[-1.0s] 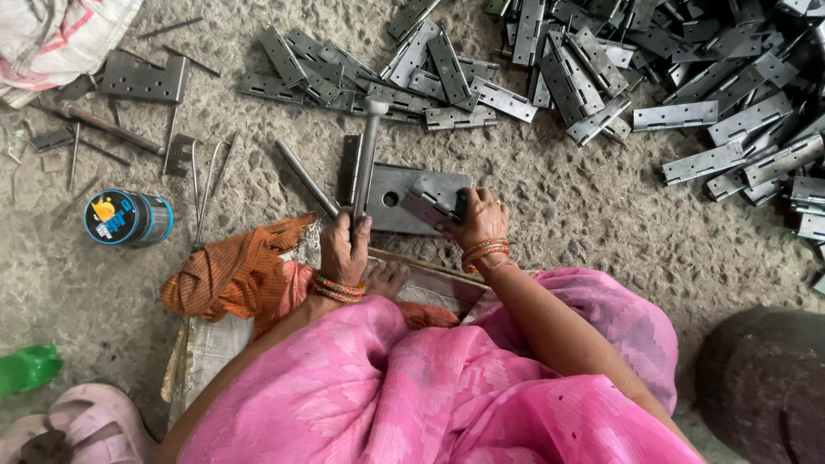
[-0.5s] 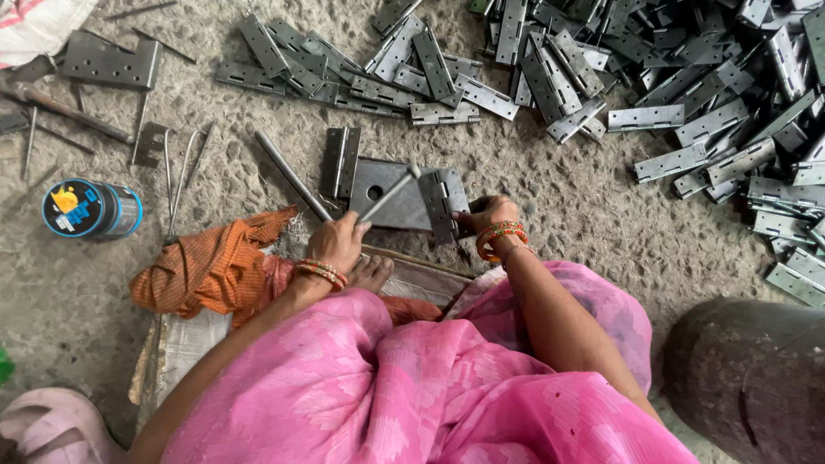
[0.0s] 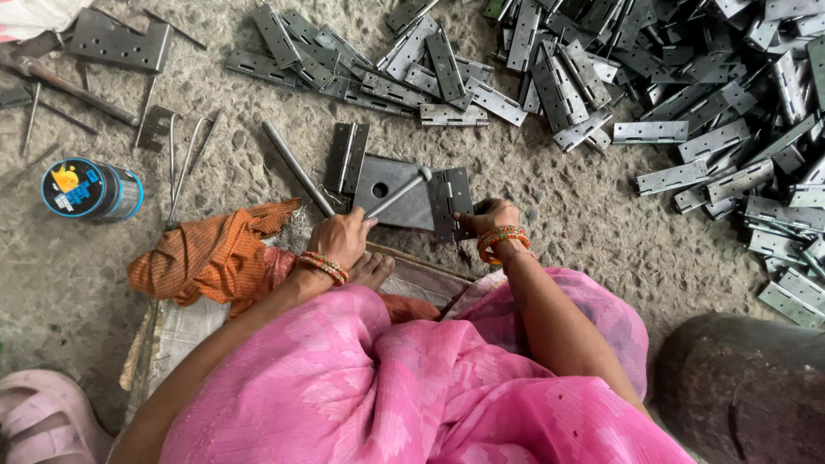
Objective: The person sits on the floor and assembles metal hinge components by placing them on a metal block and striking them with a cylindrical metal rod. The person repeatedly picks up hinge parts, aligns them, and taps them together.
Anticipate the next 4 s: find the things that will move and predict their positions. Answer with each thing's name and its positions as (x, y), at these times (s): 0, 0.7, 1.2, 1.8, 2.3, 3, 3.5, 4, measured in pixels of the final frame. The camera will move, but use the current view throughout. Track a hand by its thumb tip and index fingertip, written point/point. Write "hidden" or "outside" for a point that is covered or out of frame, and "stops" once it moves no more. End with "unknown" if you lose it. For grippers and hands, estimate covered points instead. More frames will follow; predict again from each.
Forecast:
metal striking rod with bolt head: (394, 197) (405, 218) (384, 204) (148, 35) (410, 87) (417, 163) (426, 170) (292, 41)
dark metal hinge: (452, 204) (448, 203) (447, 198) (426, 172) (430, 172) stops
left hand: (375, 217)/(364, 223) (381, 240)/(370, 234) (363, 223)/(354, 227) (317, 159)/(323, 120) (369, 140)/(374, 140) (387, 190)/(387, 186) (399, 198)/(393, 193) (327, 148)/(331, 120)
right hand: (454, 215)/(473, 220) (448, 212)/(468, 219) (437, 191)/(444, 190) (426, 182)/(424, 171) (430, 181)/(428, 170) (434, 182)/(432, 174) stops

